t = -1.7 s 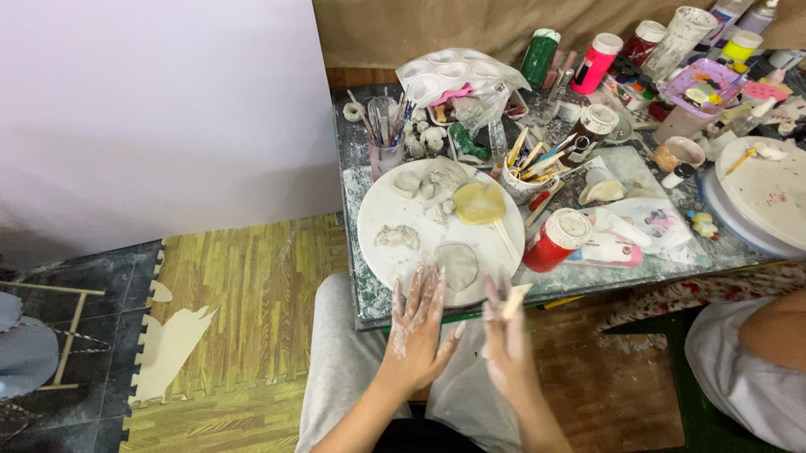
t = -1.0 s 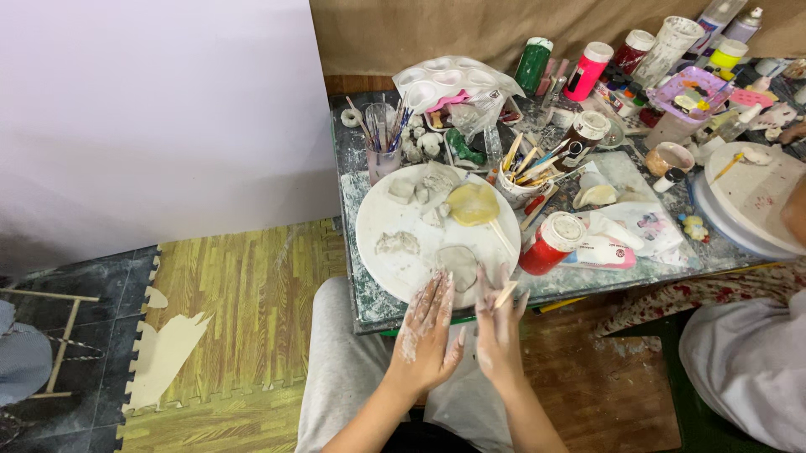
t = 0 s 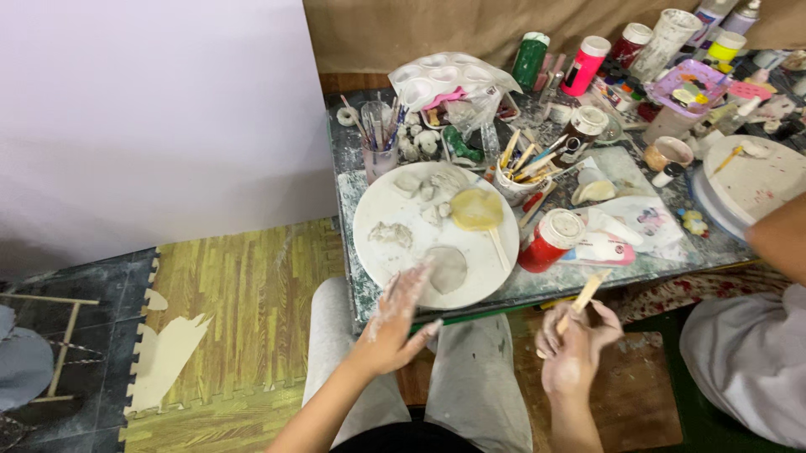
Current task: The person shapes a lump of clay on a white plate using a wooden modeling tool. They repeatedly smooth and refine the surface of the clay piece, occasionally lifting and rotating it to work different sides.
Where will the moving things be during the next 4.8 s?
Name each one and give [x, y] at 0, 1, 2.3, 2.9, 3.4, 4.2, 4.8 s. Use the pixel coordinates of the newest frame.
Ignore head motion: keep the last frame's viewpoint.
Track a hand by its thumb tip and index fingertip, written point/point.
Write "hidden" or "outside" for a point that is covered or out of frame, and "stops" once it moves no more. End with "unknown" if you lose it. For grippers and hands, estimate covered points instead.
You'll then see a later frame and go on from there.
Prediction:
wooden modeling tool: [573, 312] [572, 312] [517, 256] [473, 243] [479, 234] [528, 242] [509, 258]
left hand: [439, 326]/[425, 269] [412, 274]/[384, 236] [444, 304]/[432, 258] [425, 308]/[413, 255] [421, 307]/[384, 246] [427, 289]/[428, 244] [424, 275]/[429, 240]
right hand: [569, 315]/[590, 307] [561, 313]/[559, 286] [510, 254]/[504, 246] [461, 243]/[466, 248] [464, 237]/[466, 239] [513, 230]/[518, 245] [491, 247]/[495, 259]

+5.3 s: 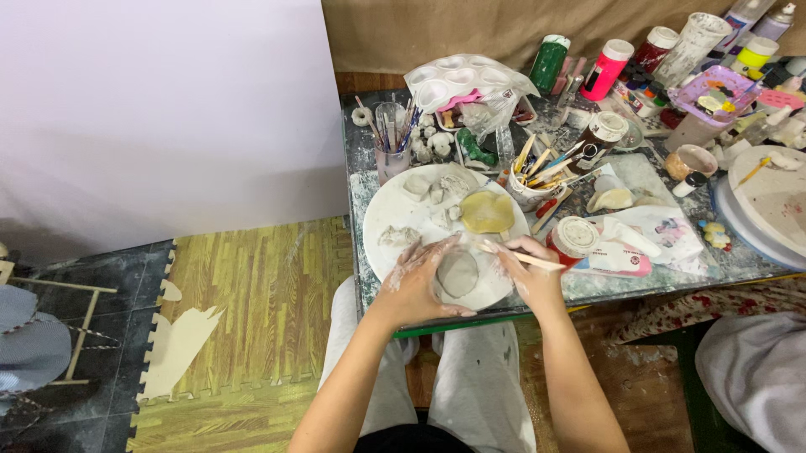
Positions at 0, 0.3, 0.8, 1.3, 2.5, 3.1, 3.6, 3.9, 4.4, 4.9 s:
wooden modeling tool: [521, 257] [511, 231] [510, 232] [540, 254] [495, 272] [513, 267] [498, 275] [500, 271] [516, 258] [501, 264]
flat gray clay piece: [457, 272] [456, 272] [454, 272] [453, 272] [438, 270] [443, 272] [442, 272] [446, 272] [450, 271] [452, 271]
left hand: [470, 323]/[454, 236] [468, 323]/[450, 235] [467, 319]/[454, 240] [462, 303]/[451, 239] [450, 270]/[444, 234] [454, 267]/[448, 233] [452, 270]/[447, 235] [444, 258]/[445, 233] [439, 252]/[446, 229] [433, 248]/[433, 218]
right hand: [500, 252]/[500, 253] [495, 226]/[493, 239] [495, 228]/[495, 243] [523, 252]/[519, 247] [482, 270]/[478, 272] [501, 265]/[498, 268] [484, 277]/[480, 275] [485, 271]/[484, 271] [502, 260]/[499, 260] [487, 264]/[483, 263]

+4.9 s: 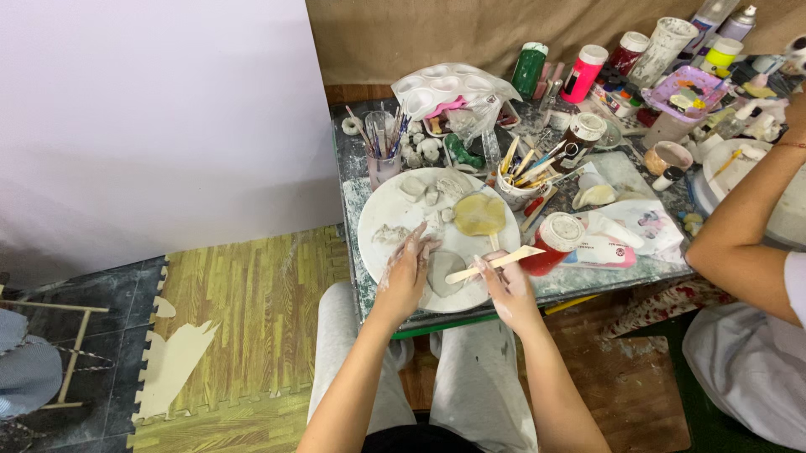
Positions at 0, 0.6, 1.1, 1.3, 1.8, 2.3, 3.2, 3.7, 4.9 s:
right hand: [479, 265]/[476, 264] [484, 263]/[480, 259] [486, 261]/[482, 260] [492, 260]/[486, 258] [475, 254]/[473, 255] [464, 264]/[460, 258] [471, 254]/[470, 252] [486, 254]/[488, 257] [490, 258]/[489, 253]

